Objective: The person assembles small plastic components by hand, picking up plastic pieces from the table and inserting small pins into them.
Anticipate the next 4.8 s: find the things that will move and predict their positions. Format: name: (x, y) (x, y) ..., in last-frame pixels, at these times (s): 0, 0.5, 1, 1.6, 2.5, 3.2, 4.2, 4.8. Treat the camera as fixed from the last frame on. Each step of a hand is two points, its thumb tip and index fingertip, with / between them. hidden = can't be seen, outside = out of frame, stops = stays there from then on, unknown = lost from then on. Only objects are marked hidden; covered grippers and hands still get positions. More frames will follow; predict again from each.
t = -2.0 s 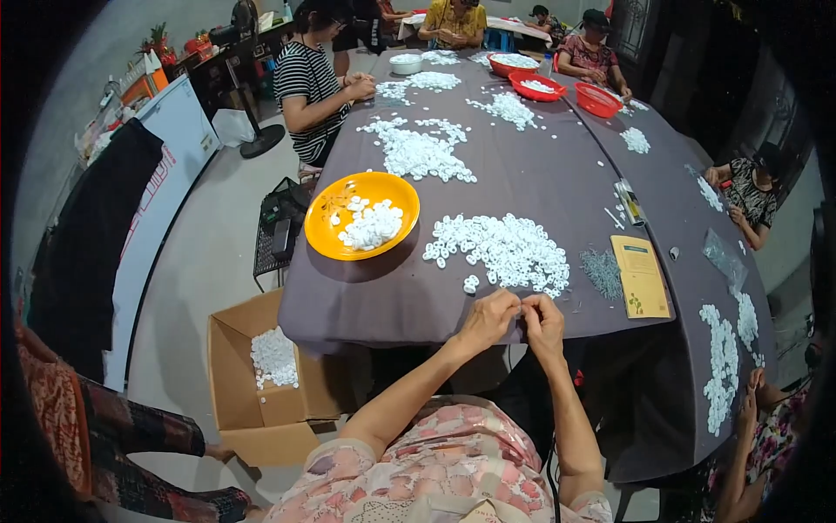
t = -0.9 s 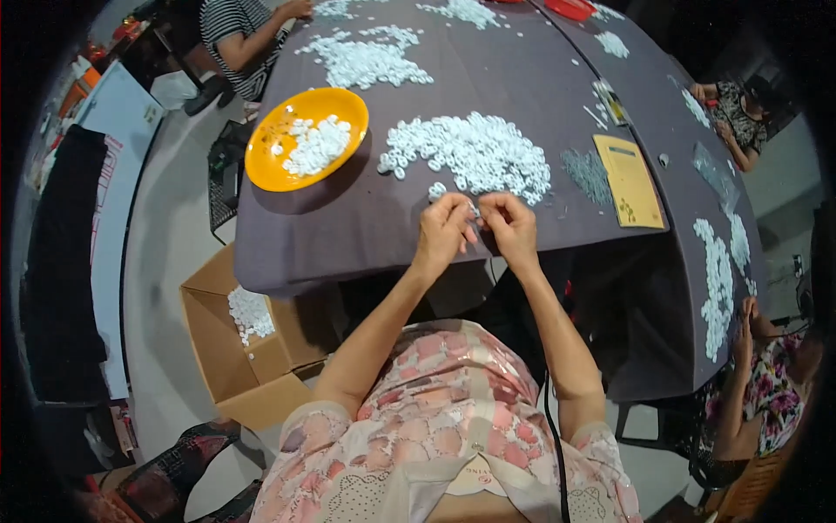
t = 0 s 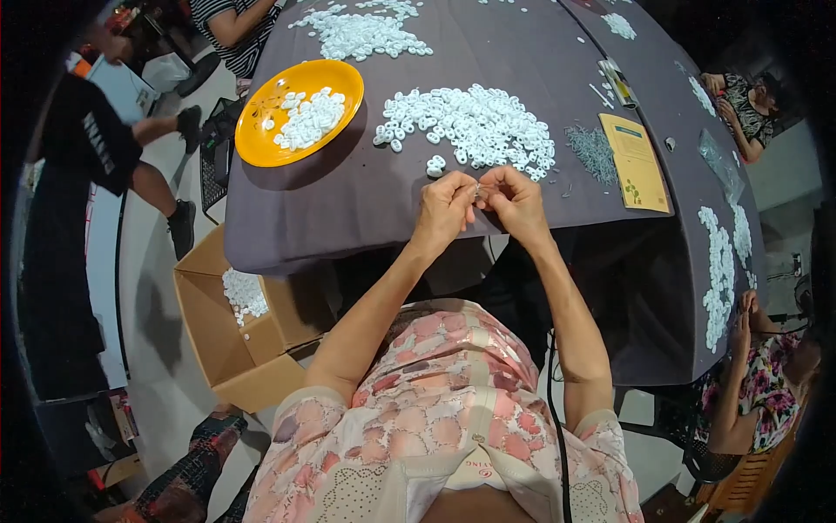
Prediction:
white oval plastic piece: hidden hidden (460, 154) (477, 161) (466, 172) (466, 176) hidden hidden
left hand: (473, 186)/(479, 190) (475, 190)/(480, 193) (434, 168)/(439, 167) (448, 173)/(451, 171) (458, 177)/(462, 177) (460, 179)/(465, 178) (467, 199)/(472, 190) (463, 203)/(464, 202)
right hand: (492, 191)/(482, 182) (486, 192)/(484, 183) (461, 161)/(467, 153) (482, 164)/(478, 155) (472, 174)/(469, 165) (470, 183)/(468, 169) (481, 208)/(479, 198) (479, 208)/(477, 200)

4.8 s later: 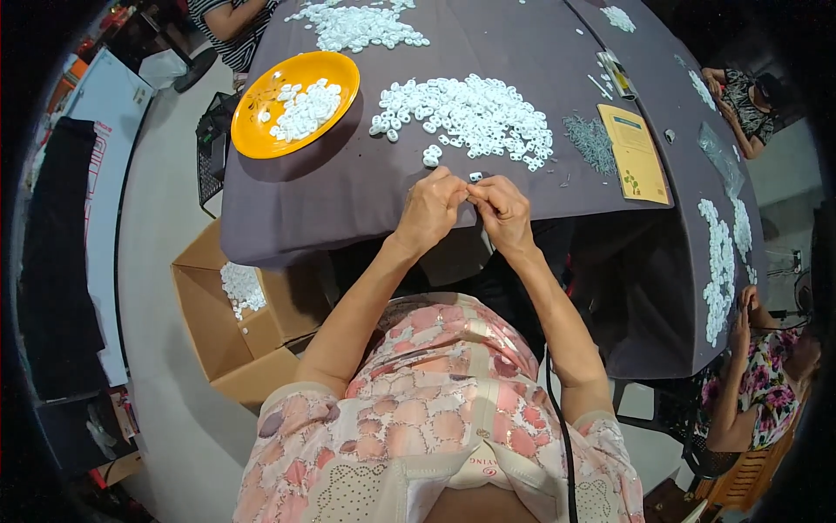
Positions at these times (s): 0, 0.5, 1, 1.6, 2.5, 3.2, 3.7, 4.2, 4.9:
white oval plastic piece: hidden hidden (468, 192) (469, 190) (441, 159) (449, 171) (471, 198) (473, 198) hidden
left hand: (460, 192)/(461, 192) (460, 194)/(462, 192) (461, 195)/(459, 191) (461, 190)/(463, 193) (430, 158)/(437, 167) (438, 168)/(443, 176) (463, 191)/(466, 198) (466, 194)/(468, 201) (381, 139)/(385, 148)

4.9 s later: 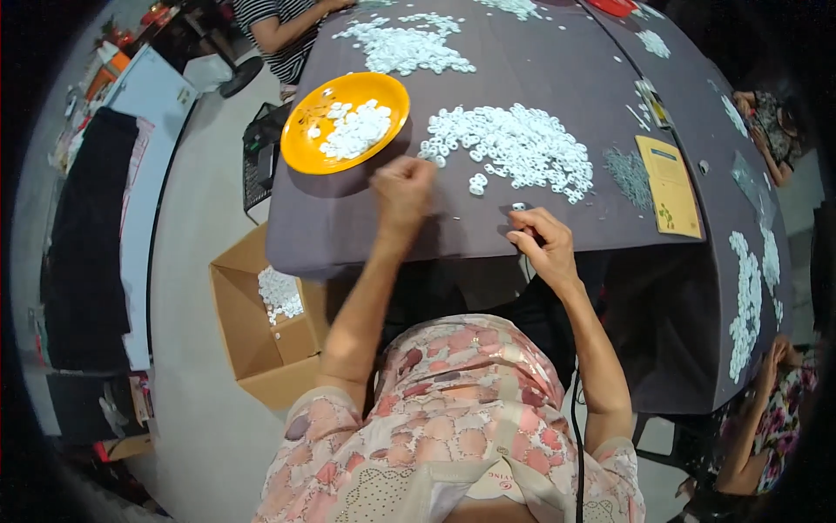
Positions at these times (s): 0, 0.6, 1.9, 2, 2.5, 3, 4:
left hand: (423, 165)/(426, 173) (467, 202)/(469, 201) (539, 218)/(538, 218) (541, 217)/(538, 217) (535, 210)/(530, 212) (528, 211)/(524, 215) (467, 189)/(468, 184)
right hand: (512, 235)/(513, 217) (562, 227)/(559, 220) (545, 222)/(545, 211) (543, 220)/(544, 209) (548, 214)/(550, 207) (588, 198)/(584, 188) (533, 198)/(532, 203)

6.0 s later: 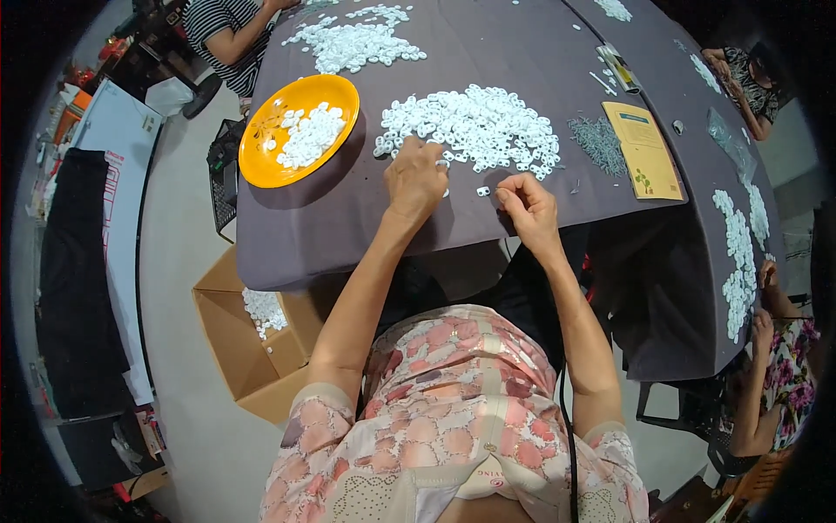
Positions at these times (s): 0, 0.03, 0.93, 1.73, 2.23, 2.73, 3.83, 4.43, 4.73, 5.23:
small metal pin: hidden hidden hidden hidden hidden hidden (485, 201) (508, 211) (521, 203) (438, 173)
left hand: (443, 169)/(436, 159) (449, 167)/(443, 156) (482, 175)/(480, 161) (478, 192)/(477, 188) (479, 195)/(480, 191) (482, 195)/(484, 193) (479, 197)/(482, 193) (497, 211)/(498, 208) (506, 204)/(508, 199) (436, 176)/(435, 166)
right hand: (503, 191)/(503, 193) (503, 190)/(503, 192) (501, 188)/(501, 190) (493, 195)/(492, 195) (490, 197)/(492, 199) (493, 198)/(493, 199) (493, 199)/(492, 199) (503, 184)/(495, 181) (473, 194)/(466, 179) (453, 192)/(456, 187)

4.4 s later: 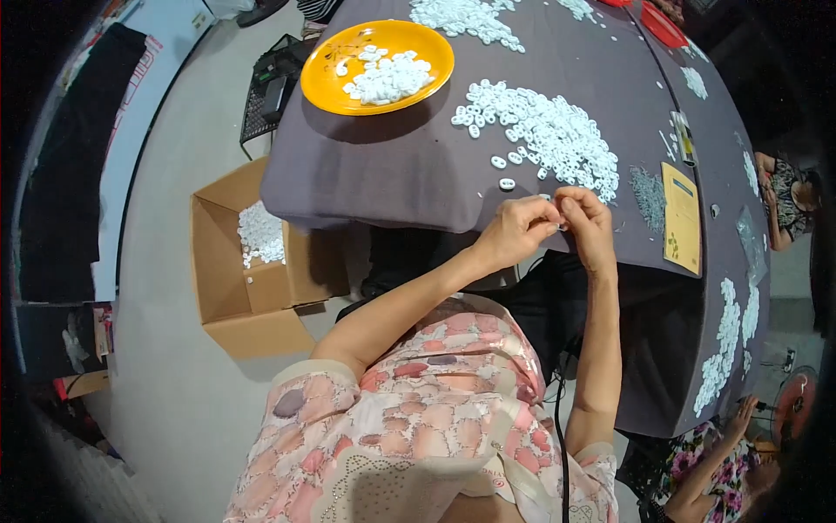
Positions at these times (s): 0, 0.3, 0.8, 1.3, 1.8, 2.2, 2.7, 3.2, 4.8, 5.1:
white oval plastic piece: hidden hidden hidden (537, 184) (533, 188) (533, 187) (542, 175) (541, 175) (525, 190) (520, 188)
small metal pin: (563, 226) (590, 225) (513, 165) (526, 179) (525, 178) (527, 178) (528, 182) (530, 186) hidden hidden
left hand: (554, 222)/(555, 219) (576, 221)/(579, 217) (511, 167)/(512, 157) (521, 178)/(525, 172) (519, 175)/(523, 170) (521, 176)/(525, 171) (523, 180)/(526, 175) (527, 182)/(528, 177) (519, 191)/(523, 189) (517, 184)/(520, 182)
right hand: (565, 199)/(557, 194) (538, 198)/(535, 181) (517, 188)/(522, 185) (541, 186)/(536, 173) (541, 190)/(538, 182) (541, 190)/(537, 181) (548, 181)/(548, 172) (545, 182)/(547, 172) (531, 198)/(531, 188) (534, 193)/(535, 180)

